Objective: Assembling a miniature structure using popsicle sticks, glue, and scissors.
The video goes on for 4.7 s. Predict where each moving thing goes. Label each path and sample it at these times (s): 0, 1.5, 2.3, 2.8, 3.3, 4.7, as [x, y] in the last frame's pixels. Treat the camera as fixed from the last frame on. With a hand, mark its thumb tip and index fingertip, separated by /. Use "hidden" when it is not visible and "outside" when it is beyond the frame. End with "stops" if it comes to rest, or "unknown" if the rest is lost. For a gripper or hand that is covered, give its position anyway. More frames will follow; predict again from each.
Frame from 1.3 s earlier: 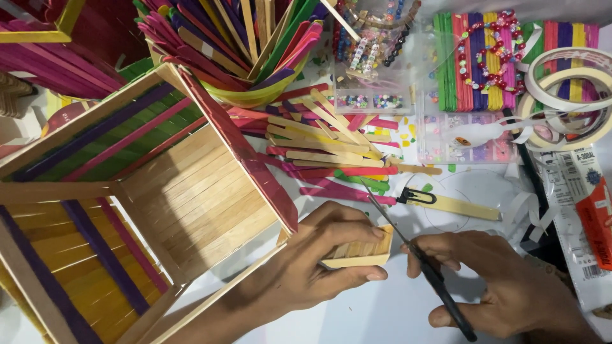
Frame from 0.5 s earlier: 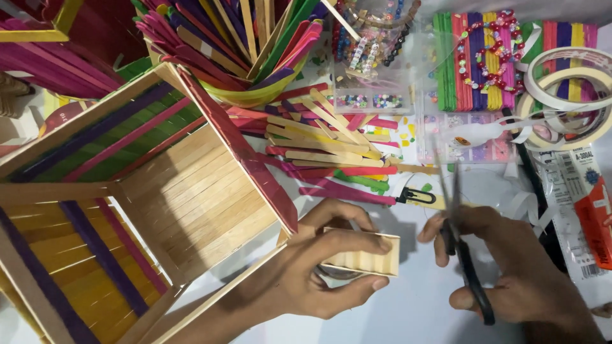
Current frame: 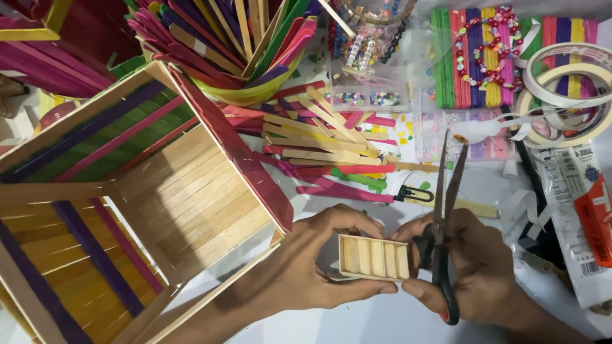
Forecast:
small popsicle-stick staircase: [374, 258] [351, 205] [356, 211] [360, 215] [366, 218] [371, 225]
black and red scissors: [440, 234] [428, 235] [411, 248] [414, 258] [418, 259] [416, 254]
left hand: [385, 291]/[374, 230] [356, 230]/[352, 163] [359, 236]/[349, 168] [363, 244]/[339, 179] [374, 249]/[339, 207] [382, 255]/[360, 227]
right hand: [406, 285]/[419, 234] [407, 289]/[421, 231] [400, 312]/[406, 241] [411, 330]/[410, 272] [412, 332]/[417, 274] [409, 325]/[406, 248]

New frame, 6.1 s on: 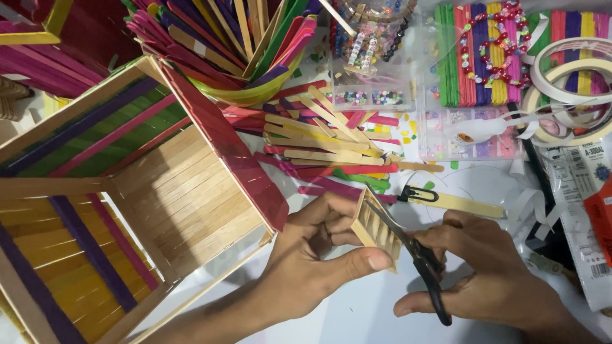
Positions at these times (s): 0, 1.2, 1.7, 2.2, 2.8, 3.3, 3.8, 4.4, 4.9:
small popsicle-stick staircase: [377, 227] [384, 245] [384, 246] [390, 257] [383, 255] [364, 226] [361, 233] [373, 249] [360, 233]
black and red scissors: [417, 251] [417, 252] [418, 253] [416, 257] [444, 250] [483, 218] [492, 219] [459, 203] [531, 213]
left hand: [384, 258]/[367, 229] [392, 278]/[374, 238] [389, 275]/[378, 236] [396, 288]/[381, 251] [389, 283]/[384, 232] [381, 263]/[380, 209] [375, 264]/[356, 218] [384, 275]/[365, 234] [371, 264]/[356, 203]
right hand: [398, 316]/[408, 236] [397, 318]/[408, 234] [390, 311]/[412, 242] [397, 323]/[417, 239] [413, 310]/[439, 254] [449, 248]/[469, 199] [501, 251]/[489, 204] [490, 236]/[477, 195] [545, 263]/[540, 205]

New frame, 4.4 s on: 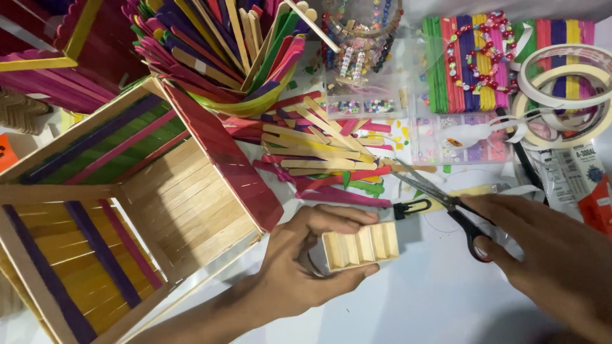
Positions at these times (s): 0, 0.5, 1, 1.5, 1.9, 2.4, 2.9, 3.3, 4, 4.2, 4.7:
small popsicle-stick staircase: [361, 246] [351, 232] [346, 235] [348, 238] [351, 236] [343, 238] [351, 246] [371, 251] [401, 240] [398, 235] [406, 239]
black and red scissors: [453, 204] [524, 213] [418, 255] [419, 257] [423, 255] [452, 231] [456, 226] [473, 233] [496, 198] [491, 196] [501, 200]
left hand: [372, 270]/[352, 231] [361, 260]/[347, 204] [355, 257]/[353, 211] [360, 263]/[359, 214] [362, 260]/[359, 212] [359, 253]/[348, 216] [354, 244]/[361, 232] [371, 257]/[377, 238] [376, 262]/[375, 239] [371, 259]/[371, 235] [373, 264]/[377, 245]
right hand: [484, 237]/[471, 197] [541, 263]/[533, 205] [422, 291]/[421, 232] [426, 282]/[427, 231] [437, 274]/[433, 234] [433, 280]/[448, 219] [415, 257]/[436, 233] [403, 265]/[436, 239] [429, 234]/[458, 212] [425, 236]/[452, 213] [427, 241]/[457, 212]

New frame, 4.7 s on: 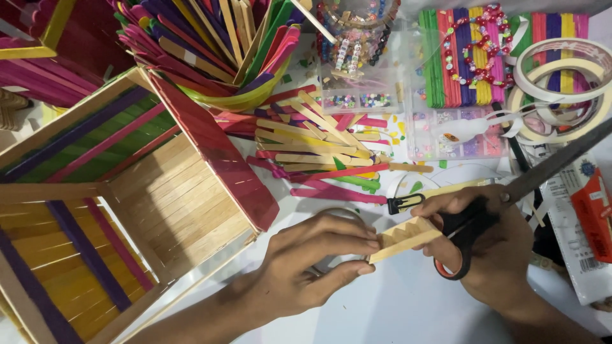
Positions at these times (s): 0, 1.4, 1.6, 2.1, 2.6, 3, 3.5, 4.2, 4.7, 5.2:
small popsicle-stick staircase: [404, 238] [273, 290] [271, 291] [265, 284] [248, 263] [245, 261] stops
black and red scissors: [499, 199] [432, 212] stops
left hand: [371, 265]/[374, 246] [286, 322]/[266, 313] [292, 324]/[253, 323] [288, 313]/[246, 311] [249, 308]/[234, 288] [234, 298]/[231, 284] [233, 292]/[228, 283] [237, 301]/[218, 279] [205, 321]/[194, 320] [184, 274]/[171, 266]
right hand: [424, 239]/[454, 209] [471, 248]/[452, 209] [457, 249]/[450, 207] [280, 293]/[280, 287] [265, 260]/[264, 246] [259, 256]/[267, 249] [257, 256]/[264, 253] [256, 257]/[265, 253] [255, 258]/[261, 250] [255, 258]/[259, 242]

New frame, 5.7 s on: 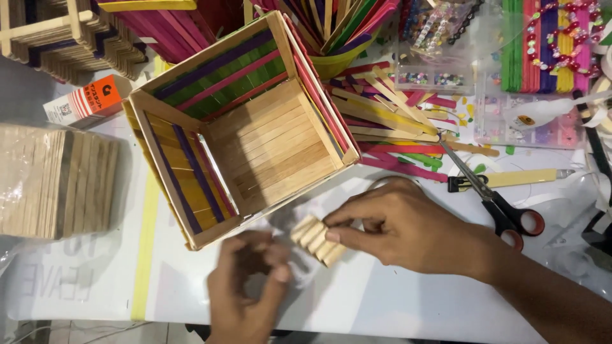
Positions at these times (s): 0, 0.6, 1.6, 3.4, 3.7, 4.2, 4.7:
small popsicle-stick staircase: [318, 240] [362, 250] [411, 230] [439, 182] [442, 189] [429, 201] [415, 205]
colorful popsicle-stick house: [241, 132] [241, 132] [241, 132] [241, 132] [213, 136] [170, 144] [170, 144]
left hand: [290, 265]/[267, 231] [354, 257]/[341, 250] [415, 252]/[409, 200] [365, 285]/[369, 264] [315, 222]/[314, 207] [360, 245]/[355, 213] [419, 220]/[421, 184]
right hand: [329, 237]/[325, 228] [364, 270]/[371, 225] [408, 251]/[421, 210] [439, 208]/[471, 179] [441, 216]/[474, 193] [447, 232]/[451, 191] [402, 242]/[430, 213]

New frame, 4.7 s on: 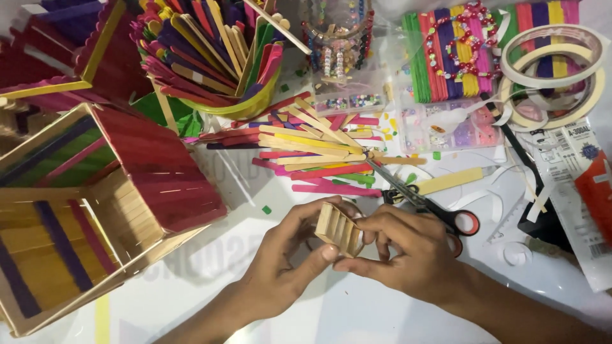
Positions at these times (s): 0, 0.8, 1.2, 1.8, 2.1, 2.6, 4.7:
small popsicle-stick staircase: [339, 229] [309, 219] [320, 222] [346, 247] [337, 251] [329, 254] [328, 266]
left hand: [333, 248]/[340, 209] [308, 233]/[306, 197] [317, 238]/[314, 201] outside/[210, 315] [161, 281]/[100, 278] [169, 248]/[172, 247] unknown
right hand: [338, 265]/[360, 232] [356, 223]/[356, 217] [348, 243]/[348, 218] [340, 264]/[349, 228] [331, 271]/[341, 232] [324, 276]/[335, 240] [331, 283]/[333, 242]

